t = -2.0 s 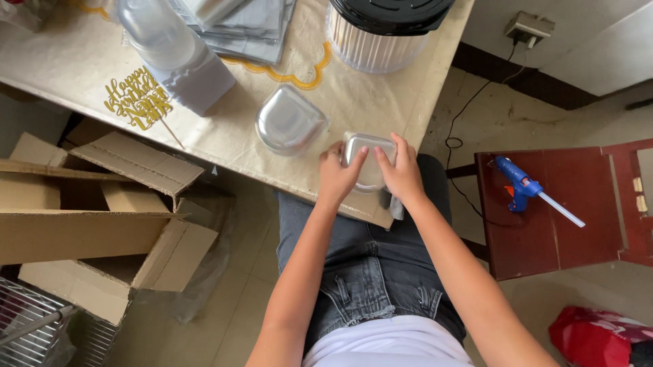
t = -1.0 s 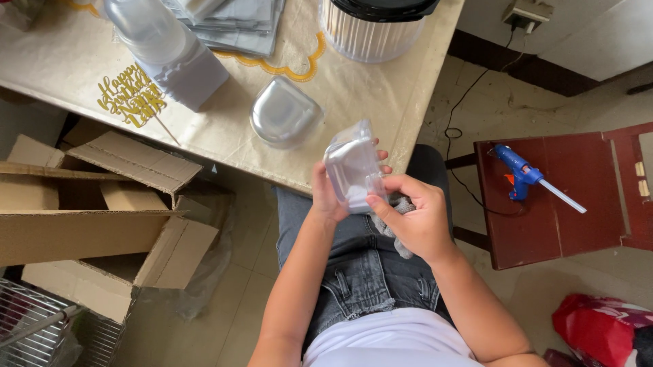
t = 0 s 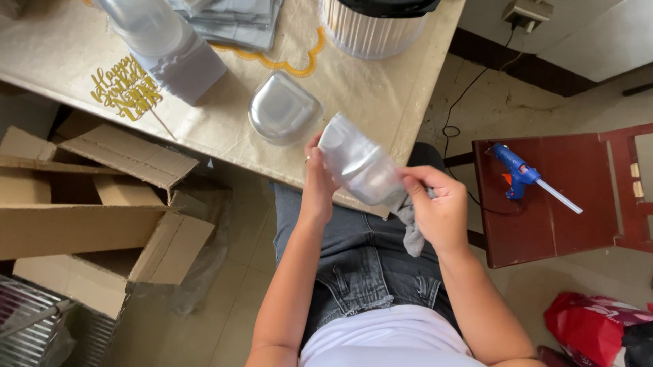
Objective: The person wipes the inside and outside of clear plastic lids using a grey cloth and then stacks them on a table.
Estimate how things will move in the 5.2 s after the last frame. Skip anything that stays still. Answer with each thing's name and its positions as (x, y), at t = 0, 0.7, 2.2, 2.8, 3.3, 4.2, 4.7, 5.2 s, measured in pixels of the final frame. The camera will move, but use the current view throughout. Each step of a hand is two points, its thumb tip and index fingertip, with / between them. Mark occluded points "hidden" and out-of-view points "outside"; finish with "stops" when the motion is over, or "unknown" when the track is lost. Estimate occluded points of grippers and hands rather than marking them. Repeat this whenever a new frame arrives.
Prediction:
stack of clear plastic lids: (359, 163) (364, 174) (403, 156) (409, 171) (371, 141) (369, 143) (365, 139) (357, 171)
grey cloth: (411, 224) (408, 229) (421, 203) (427, 221) (384, 201) (399, 193) (398, 210) (398, 230)
single clear plastic lid: hidden hidden (348, 161) (359, 146) hidden hidden hidden hidden
left hand: (312, 148)/(330, 134) (375, 190)/(350, 135) (364, 171)/(327, 132) (367, 148)/(346, 120) (365, 137)/(352, 108) (362, 132)/(363, 111) (335, 130)/(343, 117) (319, 125)/(362, 118)
right hand: (401, 180)/(396, 174) (396, 181)/(388, 181) (435, 151)/(424, 155) (435, 165)/(429, 167) (403, 153)/(388, 160) (378, 155)/(393, 128) (397, 171)/(387, 155) (373, 215)/(374, 207)

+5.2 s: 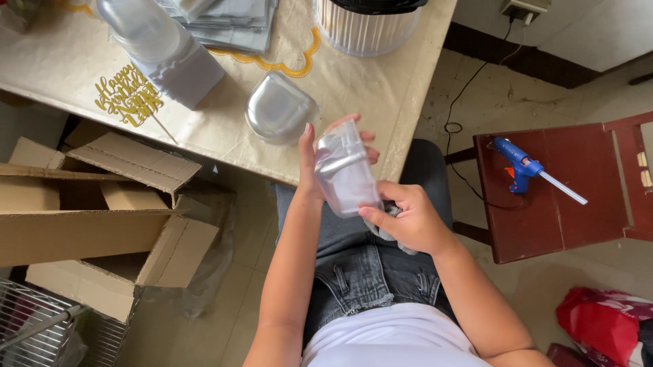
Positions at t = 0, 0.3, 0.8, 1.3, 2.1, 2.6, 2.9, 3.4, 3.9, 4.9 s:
stack of clear plastic lids: (347, 170) (349, 170) (351, 173) (367, 152) (374, 144) (362, 154) (463, 115) (442, 136) (372, 142) (363, 137)
grey cloth: (389, 227) (395, 222) (398, 223) (406, 213) (401, 214) (394, 215) (462, 174) (438, 193) (374, 197) (388, 189)
single clear plastic lid: hidden hidden hidden hidden hidden hidden (333, 140) (368, 134) hidden hidden
left hand: (307, 126)/(350, 118) (316, 134)/(352, 137) (318, 139)/(353, 140) (373, 168)/(339, 126) (388, 165)/(354, 123) (379, 164)/(347, 131) (355, 151)/(317, 122) (374, 137)/(344, 105) (346, 124)/(348, 111) (360, 134)/(340, 134)
right hand: (364, 212)/(364, 205) (367, 201)/(371, 159) (377, 199)/(373, 164) (396, 163)/(388, 162) (389, 165)/(383, 163) (394, 160)/(391, 159) (495, 128)/(483, 130) (459, 157)/(452, 151) (396, 152)/(391, 150) (369, 156)/(382, 120)

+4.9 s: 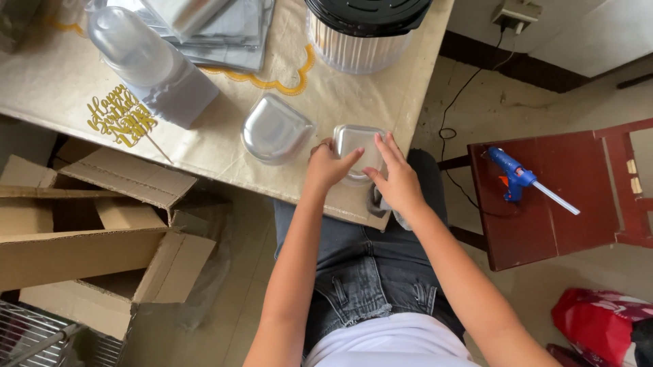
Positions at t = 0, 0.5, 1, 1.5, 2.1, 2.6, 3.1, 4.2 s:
stack of clear plastic lids: (359, 151) (359, 143) (356, 169) (353, 188) (356, 204) (362, 201) (369, 214) (418, 211)
grey cloth: (386, 204) (418, 226) (393, 235) (391, 249) (413, 249) (409, 247) (420, 249) hidden
left hand: (357, 147)/(336, 146) (345, 145)/(345, 138) (315, 137)/(360, 133) (324, 142)/(346, 143) (318, 148)/(332, 179) (315, 146)/(315, 175) (322, 159)/(326, 179) (400, 245)/(395, 213)
right hand: (365, 170)/(378, 134) (406, 186)/(407, 158) (391, 204)/(389, 196) (374, 224)/(377, 194) (393, 230)/(397, 219) (401, 223)/(402, 207) (424, 218)/(419, 213) (447, 150)/(424, 183)

